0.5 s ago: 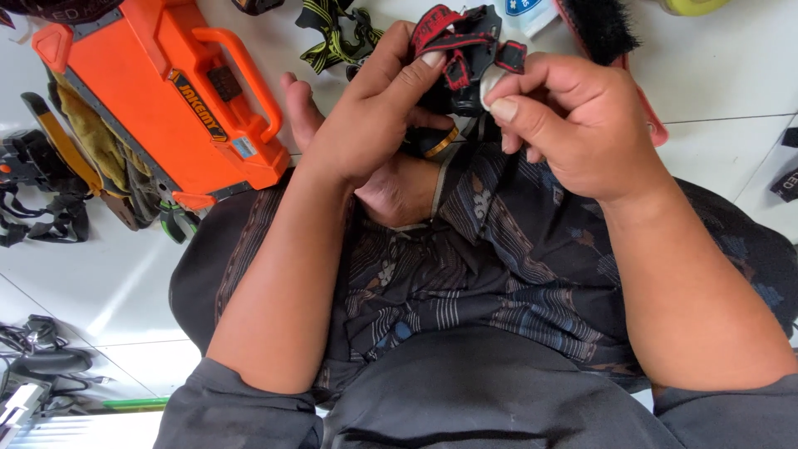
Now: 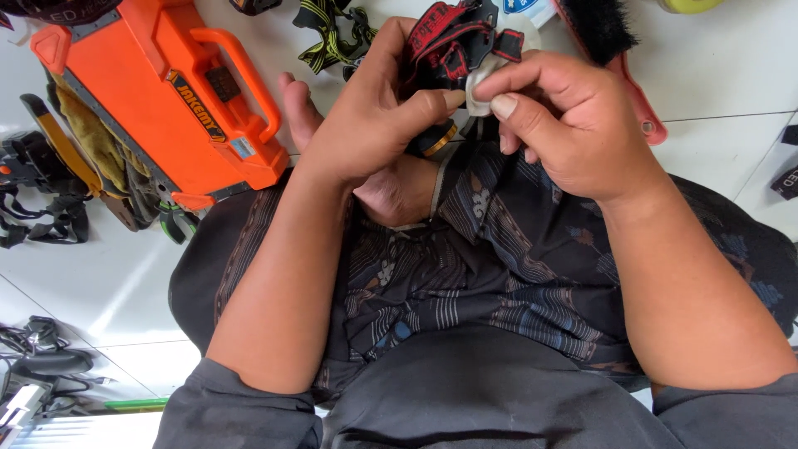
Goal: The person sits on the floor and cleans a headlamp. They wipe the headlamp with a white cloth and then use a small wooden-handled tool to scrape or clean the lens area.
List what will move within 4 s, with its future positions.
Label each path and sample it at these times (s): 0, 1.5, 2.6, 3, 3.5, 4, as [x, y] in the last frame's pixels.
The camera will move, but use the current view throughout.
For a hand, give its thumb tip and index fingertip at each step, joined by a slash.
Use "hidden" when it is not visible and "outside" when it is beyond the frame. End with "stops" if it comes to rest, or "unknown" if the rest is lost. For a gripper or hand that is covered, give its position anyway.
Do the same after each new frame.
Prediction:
black headlamp with red strap: [451, 52] [416, 34] [421, 37] [432, 45] [445, 75] [443, 64]
white cloth: [481, 87] [463, 55] [472, 62] [468, 79] [477, 103] [463, 72]
small wooden-handled tool: hidden [563, 190] [551, 61] [526, 88] [536, 85] [522, 99]
left hand: [456, 94]/[445, 51] [438, 63]/outside [446, 68]/[420, 8] [449, 79]/[422, 3] [483, 119]/[453, 43] [469, 96]/[447, 40]
right hand: [498, 98]/[482, 93] [530, 166]/[566, 179] [533, 64]/[544, 33] [508, 88]/[511, 57] [495, 90]/[501, 55] [488, 99]/[494, 58]

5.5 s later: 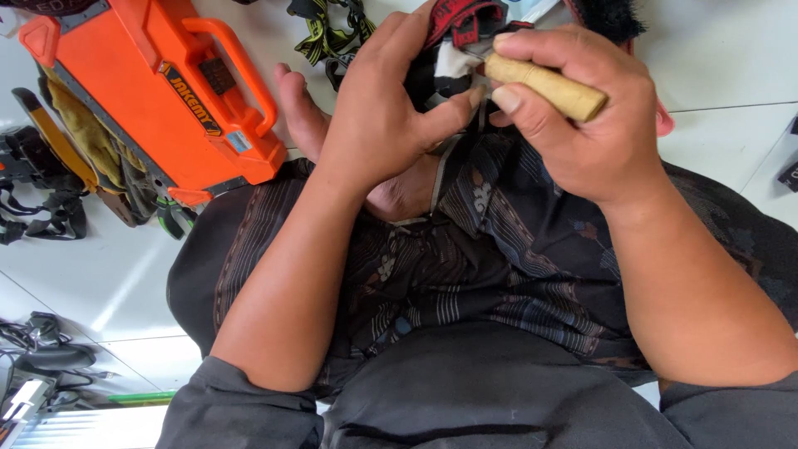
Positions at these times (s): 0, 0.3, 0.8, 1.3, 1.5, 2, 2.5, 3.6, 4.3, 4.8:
white cloth: [460, 65] [465, 61] [467, 69] [470, 74] [472, 80] [469, 78] [472, 80] [456, 53] [466, 75] [467, 70]
small wooden-handled tool: [539, 85] [539, 88] [549, 90] [560, 73] [560, 81] [559, 77] [563, 77] [530, 86] [554, 80] [555, 73]
left hand: [479, 91]/[456, 14] [479, 88]/[454, 13] [478, 92]/outside [483, 97]/[456, 0] [479, 101]/[454, 1] [475, 98]/[455, 2] [466, 109]/[457, 27] [468, 81]/[433, 49] [478, 91]/[457, 13] [479, 92]/[455, 9]
right hand: [502, 86]/[504, 46] [506, 82]/[510, 46] [507, 83]/[506, 52] [523, 66]/[519, 42] [522, 79]/[516, 54] [522, 73]/[515, 47] [528, 76]/[519, 53] [495, 88]/[500, 47] [516, 75]/[511, 53] [518, 68]/[516, 41]

